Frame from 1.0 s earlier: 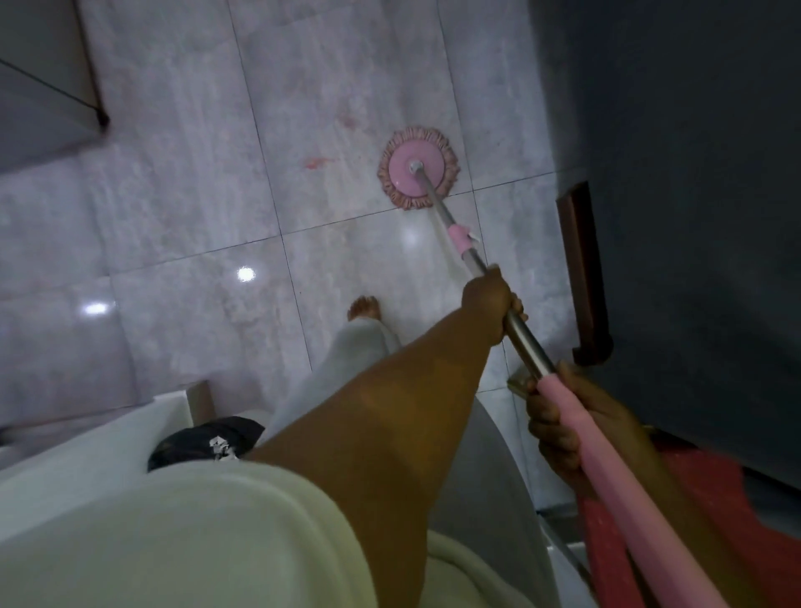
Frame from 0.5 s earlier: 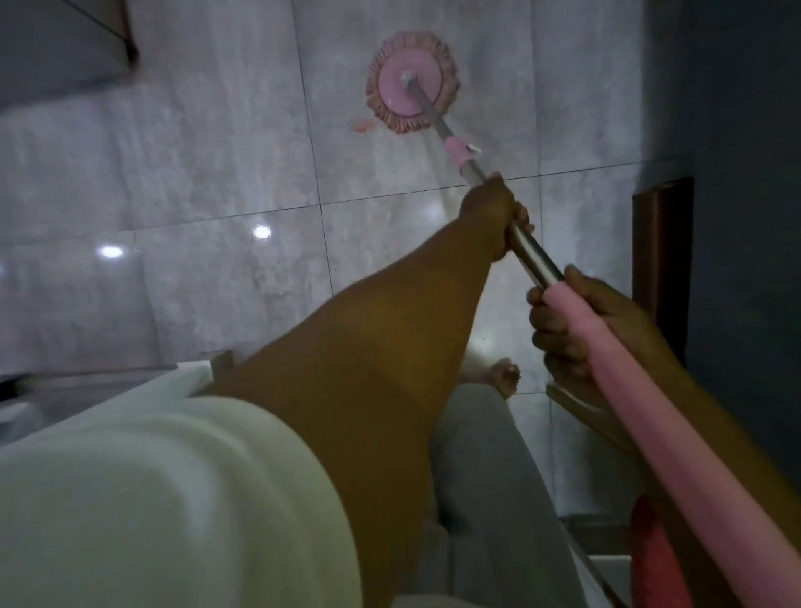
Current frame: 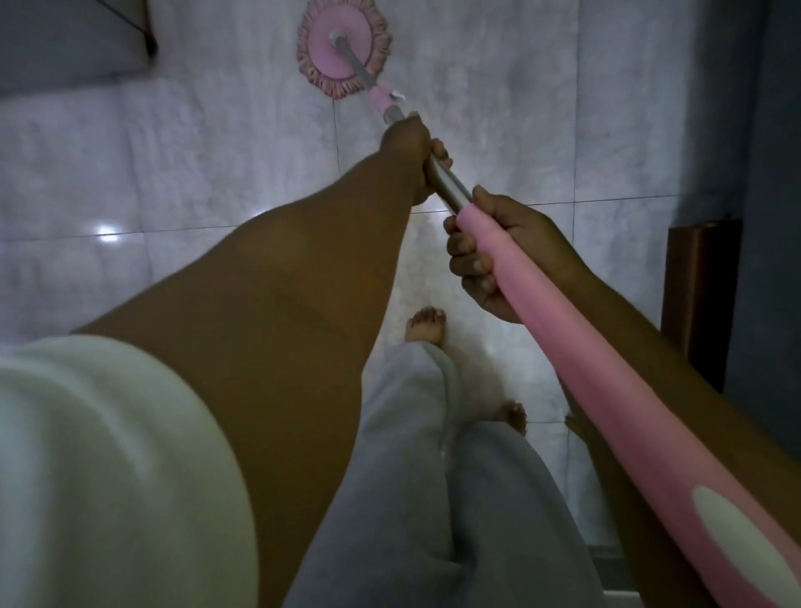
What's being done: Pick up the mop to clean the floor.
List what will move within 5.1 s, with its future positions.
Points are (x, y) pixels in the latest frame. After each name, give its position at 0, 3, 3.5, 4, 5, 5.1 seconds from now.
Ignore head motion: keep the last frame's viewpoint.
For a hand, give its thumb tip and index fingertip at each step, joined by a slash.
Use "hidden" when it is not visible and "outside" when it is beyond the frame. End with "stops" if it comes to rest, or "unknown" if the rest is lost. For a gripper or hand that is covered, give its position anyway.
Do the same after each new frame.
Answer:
pink spin mop: (384, 102) outside hidden hidden outside outside
left hand: (423, 120)/(433, 137) outside unknown
right hand: (470, 194)/(449, 231) outside unknown

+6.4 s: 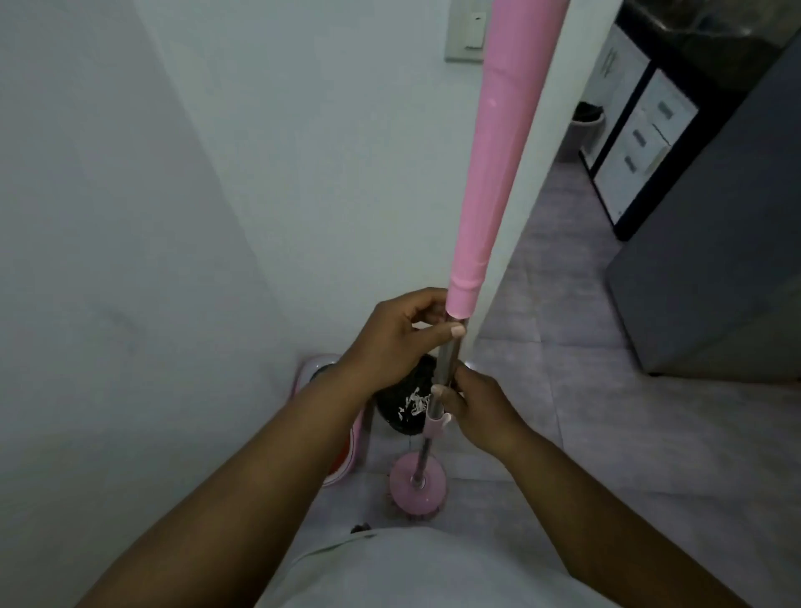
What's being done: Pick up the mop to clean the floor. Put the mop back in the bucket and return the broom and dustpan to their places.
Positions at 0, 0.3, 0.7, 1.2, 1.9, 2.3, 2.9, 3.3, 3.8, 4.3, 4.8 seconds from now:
pink spin mop: (436, 424) (349, 385) (301, 336) (296, 297) (293, 296) stops
left hand: (458, 327)/(466, 303) (314, 266)/(317, 242) (242, 207)/(242, 187) (241, 178)/(240, 166) (234, 178)/(232, 171) (225, 183)/(224, 176) (260, 269)/(247, 258) (278, 368)/(273, 351) (333, 433)/(338, 411) (505, 486)/(505, 471) outside
right hand: (433, 383)/(433, 383) (324, 336)/(328, 334) (270, 284)/(273, 281) (266, 247)/(270, 247) (257, 244)/(264, 247) (253, 247)/(258, 246) (298, 266)/(301, 249) (353, 344)/(356, 327) (451, 472)/(452, 454) outside outside

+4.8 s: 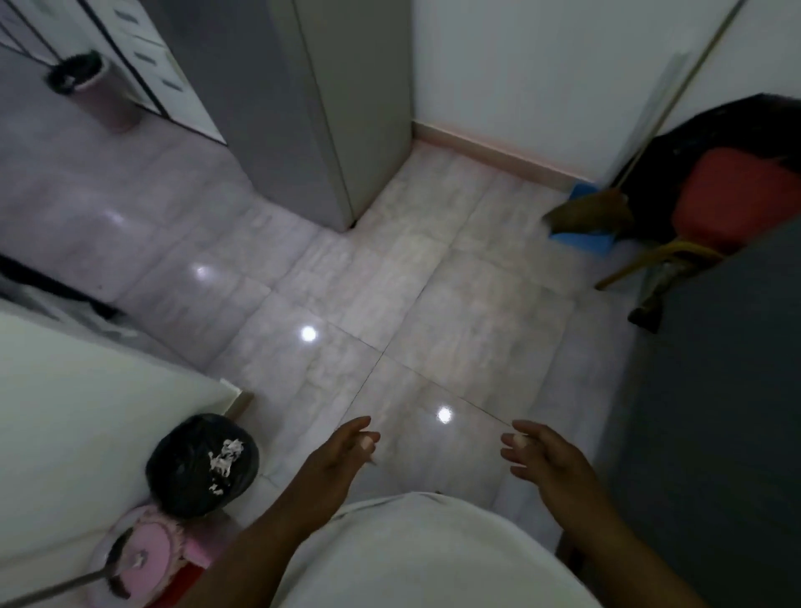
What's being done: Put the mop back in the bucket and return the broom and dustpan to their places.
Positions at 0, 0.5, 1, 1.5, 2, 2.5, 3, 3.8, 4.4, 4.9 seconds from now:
straw broom with wooden handle: (636, 158) (636, 158) (636, 158) (636, 158) (636, 158) (636, 158) (636, 158) (640, 160) (597, 119) (523, 119)
blue dustpan with white handle: (584, 223) (584, 223) (584, 223) (584, 223) (584, 223) (584, 223) (584, 223) (589, 219) (552, 197) (506, 207)
left hand: (367, 439)/(374, 417) (459, 292)/(465, 290) (568, 175)/(569, 181) (644, 102)/(637, 114) (640, 49)/(634, 65) (690, 10)/(687, 18) (695, 40)/(677, 52) (687, 57)/(677, 60) (640, 7)/(629, 11) (549, 9)/(538, 18)
right hand: (517, 437)/(509, 424) (593, 312)/(585, 311) (639, 279)/(635, 274) (732, 154)/(719, 156) (731, 67)/(720, 74) (728, 76)/(722, 77) (721, 45)/(714, 62) (705, 46)/(700, 55) outside outside

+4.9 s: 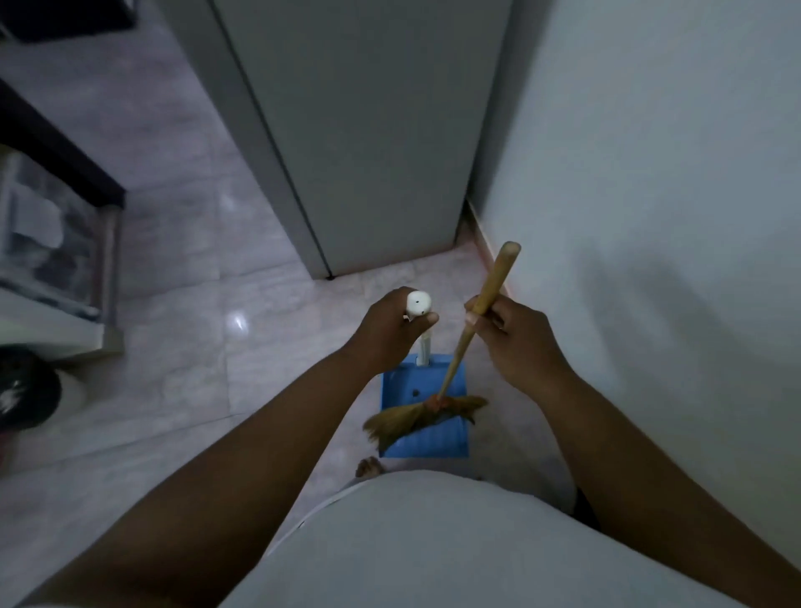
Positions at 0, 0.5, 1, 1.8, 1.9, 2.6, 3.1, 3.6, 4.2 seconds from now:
straw broom with wooden handle: (459, 352) (288, 348) (158, 376) outside outside outside outside outside outside
blue dustpan with white handle: (424, 401) (305, 411) (229, 438) (122, 517) (101, 538) outside outside outside outside
left hand: (426, 316)/(416, 311) (164, 345)/(156, 337) outside outside outside outside outside outside outside
right hand: (461, 310)/(455, 304) (182, 319)/(180, 316) outside outside outside outside outside outside outside

